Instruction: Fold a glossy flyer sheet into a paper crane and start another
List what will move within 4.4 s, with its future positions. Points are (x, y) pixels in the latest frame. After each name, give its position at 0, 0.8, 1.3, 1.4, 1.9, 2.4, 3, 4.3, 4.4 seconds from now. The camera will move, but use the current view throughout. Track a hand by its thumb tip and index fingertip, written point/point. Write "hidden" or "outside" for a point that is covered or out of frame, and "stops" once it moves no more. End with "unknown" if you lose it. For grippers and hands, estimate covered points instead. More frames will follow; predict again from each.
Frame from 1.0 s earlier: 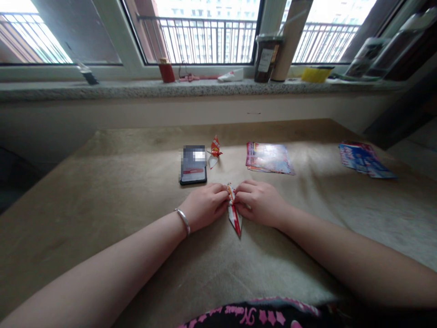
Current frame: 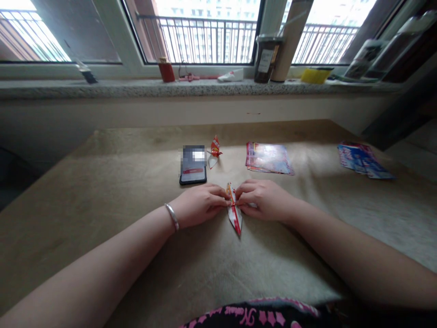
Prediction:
partly folded red and white flyer paper: (234, 210) (235, 210) (236, 211) (237, 212) (232, 204) stops
left hand: (224, 207)/(233, 208) (223, 204)/(231, 206) (230, 208)/(231, 201) (231, 209)/(230, 201) (233, 210)/(231, 200) (231, 208)/(234, 198) (229, 202)/(237, 197) (229, 206)/(234, 202) (229, 205)/(233, 201)
right hand: (242, 207)/(237, 208) (243, 204)/(239, 205) (240, 210)/(238, 204) (241, 211)/(238, 205) (240, 208)/(237, 202) (239, 207)/(235, 201) (241, 201)/(238, 198) stops

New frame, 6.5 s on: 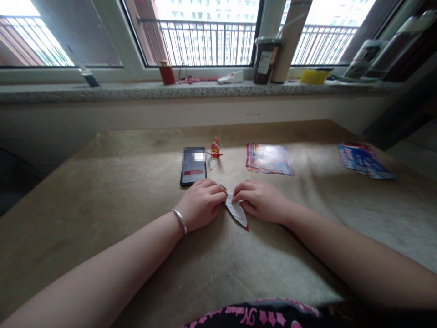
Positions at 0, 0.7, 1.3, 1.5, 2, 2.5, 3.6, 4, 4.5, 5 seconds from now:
partly folded red and white flyer paper: (234, 209) (234, 208) (231, 207) (232, 205) (230, 197) (229, 194) (230, 194) (230, 194) stops
right hand: (243, 202)/(234, 204) (238, 205)/(234, 204) (238, 208)/(237, 208) (239, 206)/(234, 208) (237, 202)/(235, 205) (236, 202)/(235, 201) (235, 199)/(234, 202) (233, 195)/(234, 198) (232, 194)/(235, 198) (231, 194)/(232, 193)

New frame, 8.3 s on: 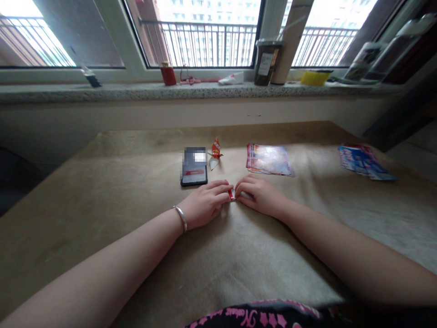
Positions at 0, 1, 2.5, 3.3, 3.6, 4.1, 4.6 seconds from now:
left hand: (220, 203)/(230, 202) (224, 201)/(229, 199) (225, 194)/(226, 197) (221, 196)/(217, 197) (222, 198)/(221, 197) (220, 197)/(214, 197) (220, 198)/(222, 198)
right hand: (237, 199)/(237, 199) (234, 208)/(233, 201) (236, 197)/(234, 197) (240, 196)/(239, 197) (241, 196)/(239, 197) (240, 197)/(240, 198) (237, 197)/(236, 195)

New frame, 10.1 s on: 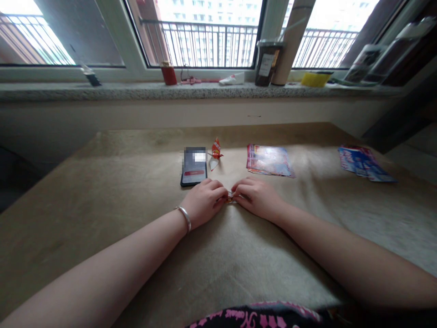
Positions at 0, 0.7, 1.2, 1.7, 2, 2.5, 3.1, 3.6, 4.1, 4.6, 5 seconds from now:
left hand: (224, 198)/(226, 199) (219, 200)/(225, 199) (222, 201)/(225, 202) (221, 201)/(225, 202) (221, 200)/(224, 201) (229, 206)/(227, 202) (228, 202)/(225, 202) (230, 204)/(226, 202) (228, 202)/(224, 203) (225, 196)/(224, 198) (223, 193)/(222, 199)

